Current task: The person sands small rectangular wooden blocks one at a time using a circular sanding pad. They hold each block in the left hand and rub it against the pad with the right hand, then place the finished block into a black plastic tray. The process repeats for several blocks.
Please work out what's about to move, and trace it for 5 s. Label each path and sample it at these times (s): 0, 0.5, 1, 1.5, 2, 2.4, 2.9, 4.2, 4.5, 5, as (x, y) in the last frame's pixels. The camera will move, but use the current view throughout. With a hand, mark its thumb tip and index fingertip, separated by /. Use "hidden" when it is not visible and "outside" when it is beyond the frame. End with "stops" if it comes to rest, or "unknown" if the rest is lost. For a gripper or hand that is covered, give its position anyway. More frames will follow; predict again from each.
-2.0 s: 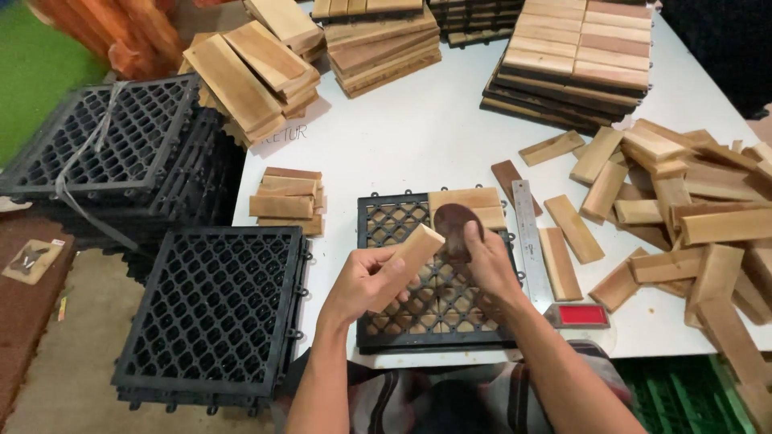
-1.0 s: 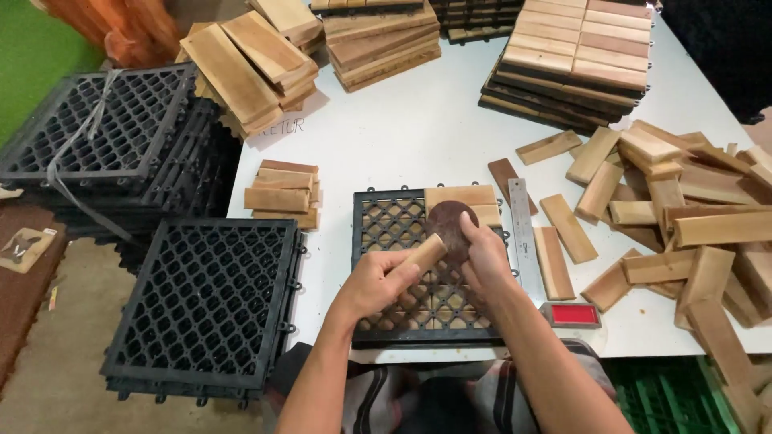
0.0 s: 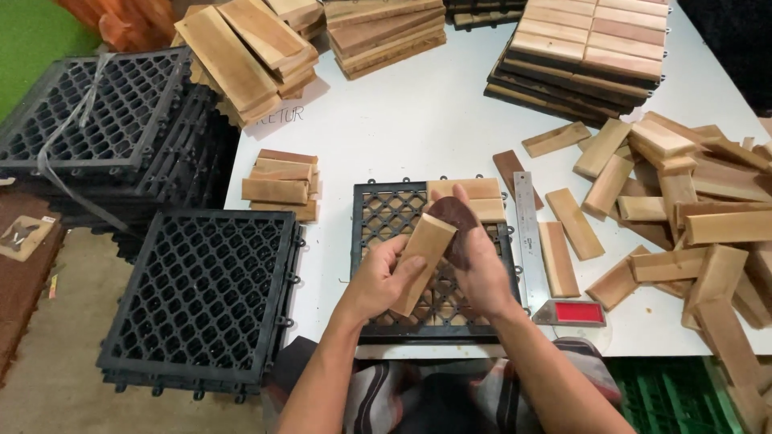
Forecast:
round sanding pad: (452, 229) (440, 223) (446, 214) (420, 232) (415, 249) (434, 229) (438, 237) (447, 227) (435, 228) (424, 230)
light tan wooden block: (421, 264) (405, 263) (416, 255) (410, 285) (374, 244) (408, 268) (417, 251) (431, 278) (417, 267) (420, 266)
left hand: (425, 259)/(432, 257) (414, 245)/(414, 263) (419, 247)/(413, 265) (421, 271)/(410, 263) (370, 212)/(377, 220) (424, 254)/(420, 248) (429, 251)/(423, 252) (445, 272)/(438, 264) (434, 266)/(428, 260) (437, 264)/(430, 251)
right hand: (478, 231)/(456, 189) (435, 242)/(434, 198) (454, 221)/(429, 194) (417, 240)/(395, 219) (427, 253)/(399, 235) (450, 229)/(422, 199) (467, 217)/(437, 211) (475, 203)/(446, 198) (454, 225)/(424, 200) (440, 223)/(430, 215)

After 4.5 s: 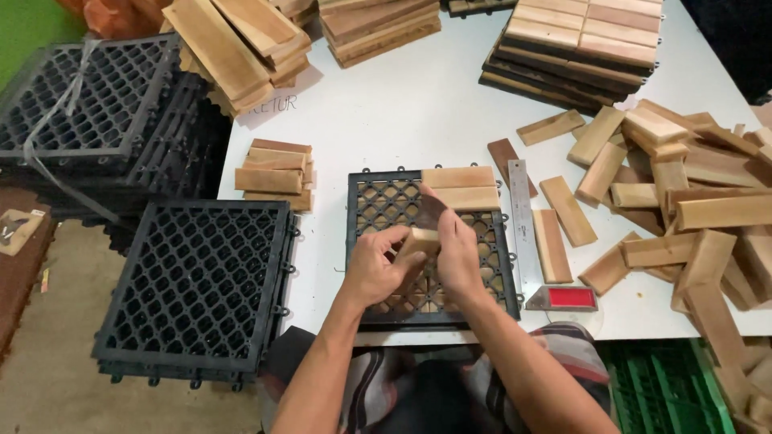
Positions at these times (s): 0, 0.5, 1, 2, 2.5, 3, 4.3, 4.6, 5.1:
round sanding pad: (432, 215) (421, 217) (452, 218) (458, 297) stops
light tan wooden block: (414, 254) (417, 252) (410, 260) (416, 206) (449, 256) (464, 221) stops
yellowish wooden block: (659, 251) (659, 251) (659, 251) (659, 251) (659, 251) (659, 251) (659, 251) (628, 241) (575, 225)
brown striped wooden block: (716, 323) (716, 323) (716, 323) (716, 323) (716, 323) (716, 323) (717, 283) (684, 292) (606, 233)
tan wooden block: (703, 266) (703, 266) (703, 266) (703, 266) (703, 266) (703, 266) (720, 250) (670, 259) (688, 237)
left hand: (430, 253)/(425, 246) (433, 251)/(427, 237) (409, 238)/(403, 204) (385, 234)/(371, 189) (420, 279)/(415, 260) (439, 235)/(428, 220) (624, 260)/(627, 241) (590, 257)/(588, 240) (571, 256)/(555, 256)
right hand: (450, 211)/(421, 187) (436, 210)/(426, 202) (482, 203)/(450, 182) (451, 231)/(461, 175) (482, 274)/(482, 243) (494, 239)/(505, 218) (682, 263)/(712, 251) (660, 316)/(684, 284) (581, 235)/(599, 223)

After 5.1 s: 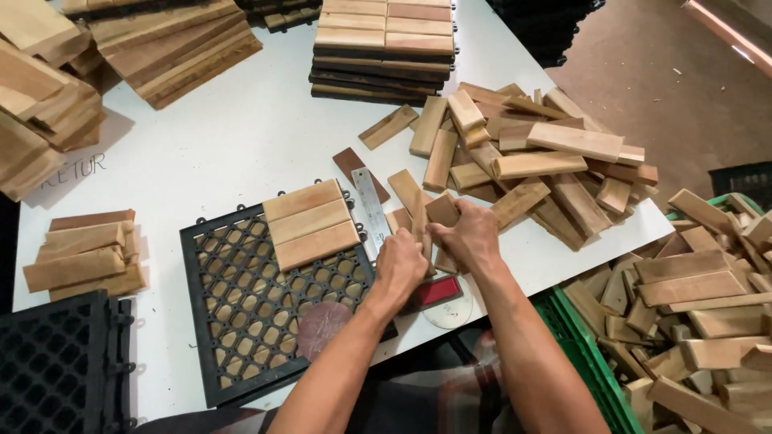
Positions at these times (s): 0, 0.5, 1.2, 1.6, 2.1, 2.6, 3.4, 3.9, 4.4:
round sanding pad: (324, 330) (324, 330) (324, 330) (324, 330) (324, 330) (324, 330) (324, 330) (331, 321) (279, 256)
yellowish wooden block: (417, 223) (410, 230) (412, 245) (350, 261) (284, 265) (263, 267) (248, 290) (261, 325) (237, 307)
left hand: (427, 251)/(417, 254) (438, 254)/(408, 237) (409, 251)/(404, 240) (343, 262)/(345, 252) (249, 280)/(230, 250) (208, 269)/(201, 244) (258, 277)/(264, 269) (272, 309)/(274, 305) (259, 288)/(270, 277)
right hand: (433, 227)/(447, 210) (450, 251)/(449, 211) (445, 232)/(466, 204) (390, 234)/(382, 197) (358, 226)/(354, 217) (336, 225)/(331, 226) (327, 309)/(318, 292) (334, 329)/(330, 292) (300, 260)/(265, 235)

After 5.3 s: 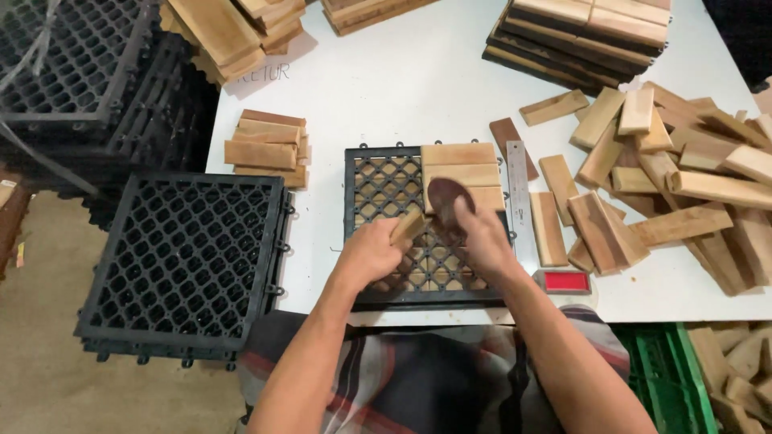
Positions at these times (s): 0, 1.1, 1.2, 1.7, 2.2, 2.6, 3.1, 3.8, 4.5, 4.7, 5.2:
round sanding pad: (450, 203) (449, 204) (457, 205) (436, 207) (461, 211) (456, 219) (467, 211) (415, 222) (407, 211) (379, 258) (381, 264)
yellowish wooden block: (401, 234) (399, 225) (398, 224) (391, 241) (416, 239) (428, 240) (417, 237) (376, 179) (357, 206) (331, 192) (337, 185)
left hand: (405, 248)/(402, 250) (407, 239)/(413, 227) (407, 233)/(415, 226) (417, 228)/(418, 239) (431, 246)/(430, 235) (434, 242)/(431, 249) (433, 244)/(425, 256) (372, 180)/(372, 172) (350, 182)/(352, 187) (308, 175)/(331, 187) (318, 165)/(331, 172)
right hand: (455, 193)/(451, 197) (453, 210)/(445, 166) (457, 198)/(444, 161) (427, 224)/(427, 172) (465, 179)/(442, 164) (447, 179)/(427, 174) (473, 177)/(440, 162) (408, 223)/(403, 200) (410, 222)/(405, 179) (378, 263)/(365, 231) (388, 272)/(368, 247)

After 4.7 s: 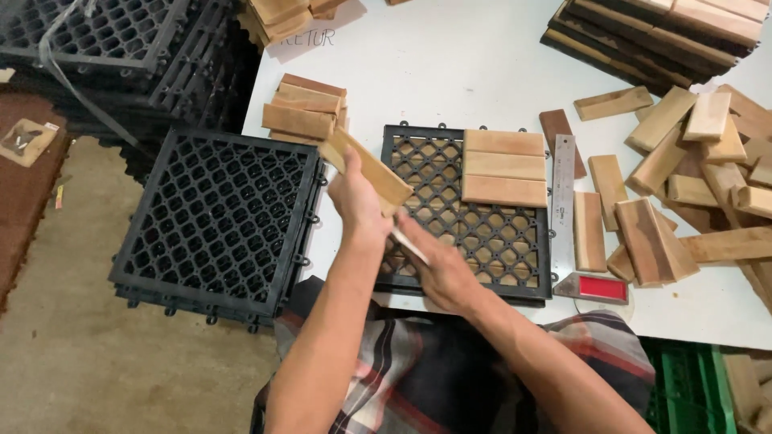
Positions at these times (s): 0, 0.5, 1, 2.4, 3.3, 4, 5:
round sanding pad: (409, 245) (412, 251) (420, 246) (443, 237) (458, 224) (461, 220) (459, 230)
yellowish wooden block: (365, 172) (372, 166) (386, 175) (418, 190) (422, 204) (426, 202) (416, 197)
left hand: (345, 152)/(365, 168) (355, 143)/(367, 152) (373, 148)/(379, 158) (424, 163)/(431, 181) (437, 177)/(426, 193) (447, 174)/(440, 203) (422, 170)/(428, 185)
right hand: (407, 250)/(397, 216) (418, 260)/(400, 233) (440, 264)/(426, 235) (425, 247)/(434, 199) (461, 222)/(445, 190) (467, 218)/(446, 191) (447, 238)/(457, 192)

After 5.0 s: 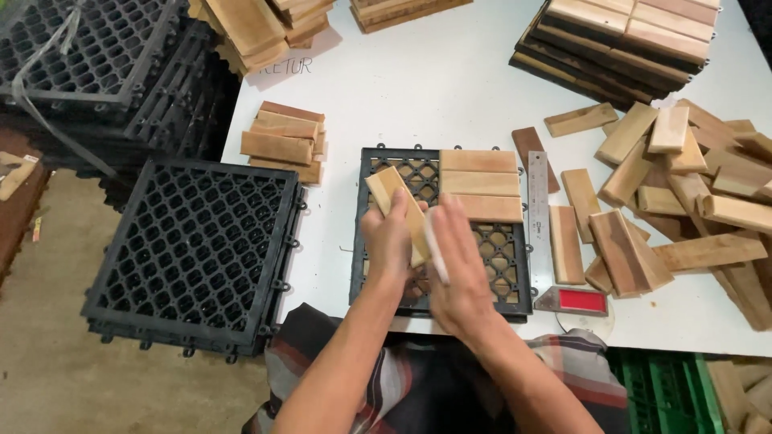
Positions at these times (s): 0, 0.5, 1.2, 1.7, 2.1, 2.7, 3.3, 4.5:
round sanding pad: (435, 248) (403, 249) (458, 239) (439, 248) (445, 264) stops
yellowish wooden block: (399, 215) (370, 200) (376, 201) (383, 203) (400, 204) (422, 195) (430, 217) (475, 200)
left hand: (404, 188)/(411, 203) (370, 172)/(381, 184) (367, 175)/(380, 188) (373, 175)/(384, 185) (389, 177)/(404, 182) (411, 184)/(427, 191) (421, 191)/(432, 203) (434, 226)/(430, 217)
right hand: (427, 256)/(435, 210) (410, 249)/(406, 213) (461, 249)/(458, 209) (449, 242)/(442, 221) (449, 246)/(448, 230) (461, 243)/(450, 235) (440, 270)/(440, 262) (509, 183)/(509, 191)

